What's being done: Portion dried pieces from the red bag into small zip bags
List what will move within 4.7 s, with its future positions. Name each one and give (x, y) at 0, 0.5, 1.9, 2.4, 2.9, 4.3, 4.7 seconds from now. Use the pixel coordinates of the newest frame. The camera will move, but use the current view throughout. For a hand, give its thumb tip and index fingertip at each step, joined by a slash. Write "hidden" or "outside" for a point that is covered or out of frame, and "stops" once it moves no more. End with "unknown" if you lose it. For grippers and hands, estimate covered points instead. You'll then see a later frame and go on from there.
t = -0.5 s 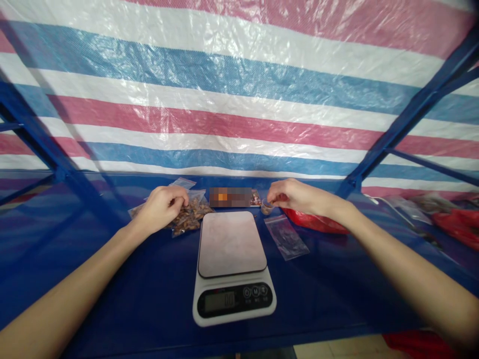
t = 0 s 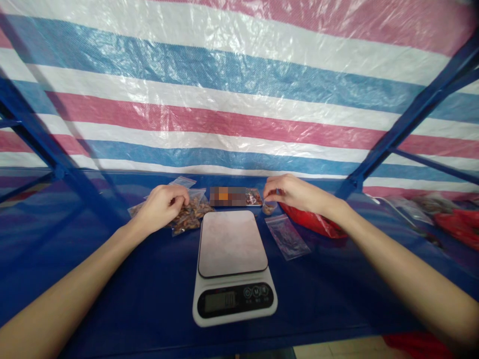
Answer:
small clear plastic cup: (269, 207) (270, 214) (271, 227) stops
red plastic bag of dried pieces: (316, 220) (316, 220) (320, 206) (317, 208) (311, 204) (330, 202) (330, 202)
right hand: (266, 198)/(265, 203) (268, 223)/(261, 212) (342, 226)/(337, 235) (330, 217)/(327, 218) (316, 213)/(318, 216) (275, 222)/(274, 231) (275, 223)/(273, 232)

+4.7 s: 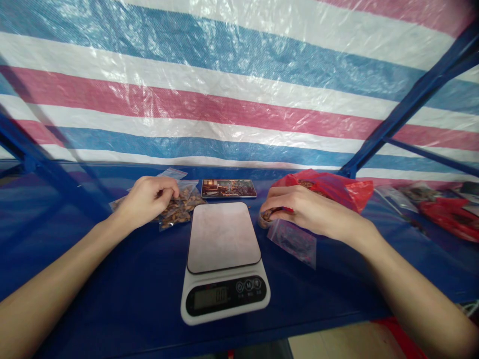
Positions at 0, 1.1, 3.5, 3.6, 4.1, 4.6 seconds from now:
right hand: (269, 214)/(266, 224) (267, 204)/(262, 209) unknown

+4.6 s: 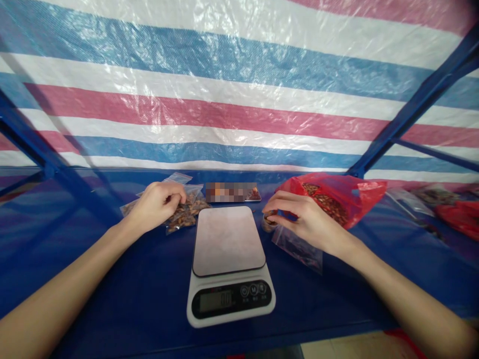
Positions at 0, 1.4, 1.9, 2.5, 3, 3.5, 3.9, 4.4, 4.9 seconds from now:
right hand: (268, 217)/(263, 217) (275, 213)/(267, 216) (323, 187)/(314, 188) (309, 189)/(309, 191) (310, 187)/(308, 193) (316, 184)/(311, 189) (322, 178)/(316, 180) (274, 222)/(270, 226) (275, 217)/(270, 223)

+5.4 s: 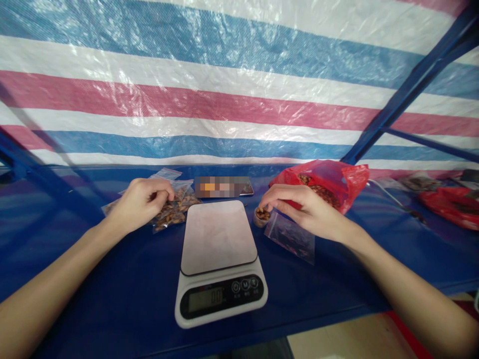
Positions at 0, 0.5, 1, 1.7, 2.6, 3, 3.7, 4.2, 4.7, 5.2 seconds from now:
small clear plastic cup: (261, 216) (261, 216) (261, 216) (261, 216) (223, 217) (221, 222) stops
right hand: (271, 204)/(262, 211) (270, 200)/(259, 202) (274, 295)/(257, 282) (275, 255)/(259, 239) (219, 226)/(210, 178) (264, 165)/(263, 162) (308, 185)/(304, 183) (311, 187)/(301, 187) (296, 202)/(291, 210) (275, 211)/(276, 217)

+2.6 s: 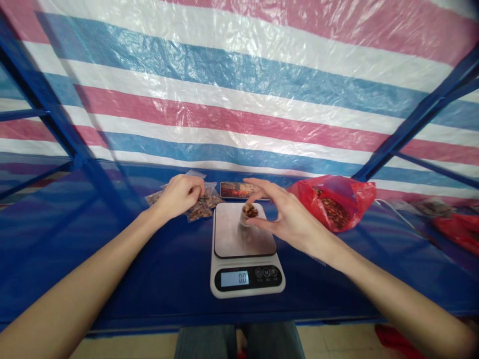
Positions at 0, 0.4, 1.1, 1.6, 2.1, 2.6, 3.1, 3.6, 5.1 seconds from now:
small clear zip bag: (305, 239) (305, 239) (305, 239) (305, 239) (305, 239) (300, 234) (264, 174) hidden (223, 193)
left hand: (195, 189)/(202, 198) (195, 189)/(200, 197) (195, 190)/(200, 198) (195, 190)/(200, 198) (194, 186)/(201, 193) (196, 186)/(203, 193) (269, 191)/(277, 149) (244, 165)/(251, 165) (225, 191)/(227, 188)
right hand: (247, 220)/(243, 180) (287, 173)/(285, 171) (320, 197)/(317, 195) (323, 200)/(312, 198) (312, 208)/(307, 215) (291, 215)/(292, 221) (285, 167)/(280, 169) (251, 182)/(234, 179) (244, 216)/(241, 204)

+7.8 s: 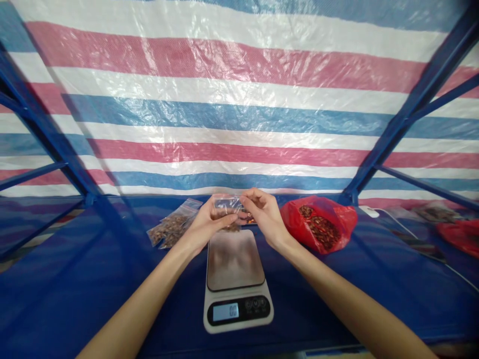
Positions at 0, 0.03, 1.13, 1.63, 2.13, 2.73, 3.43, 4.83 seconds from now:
small clear zip bag: (227, 211) (228, 212) (235, 232) (236, 228) (236, 226) (183, 209) (181, 222) (181, 222)
left hand: (240, 214)/(233, 199) (242, 216)/(234, 200) (239, 216)/(237, 223) (237, 215)/(233, 222) (235, 212)/(239, 216) (189, 192)/(184, 198) (173, 202)/(169, 206) (159, 203)/(168, 197)
right hand: (238, 197)/(241, 204) (240, 197)/(242, 204) (241, 216)/(242, 228) (241, 216)/(245, 228) (242, 213)/(241, 225) (275, 191)/(275, 200) (286, 204)/(295, 213) (289, 210)/(275, 206)

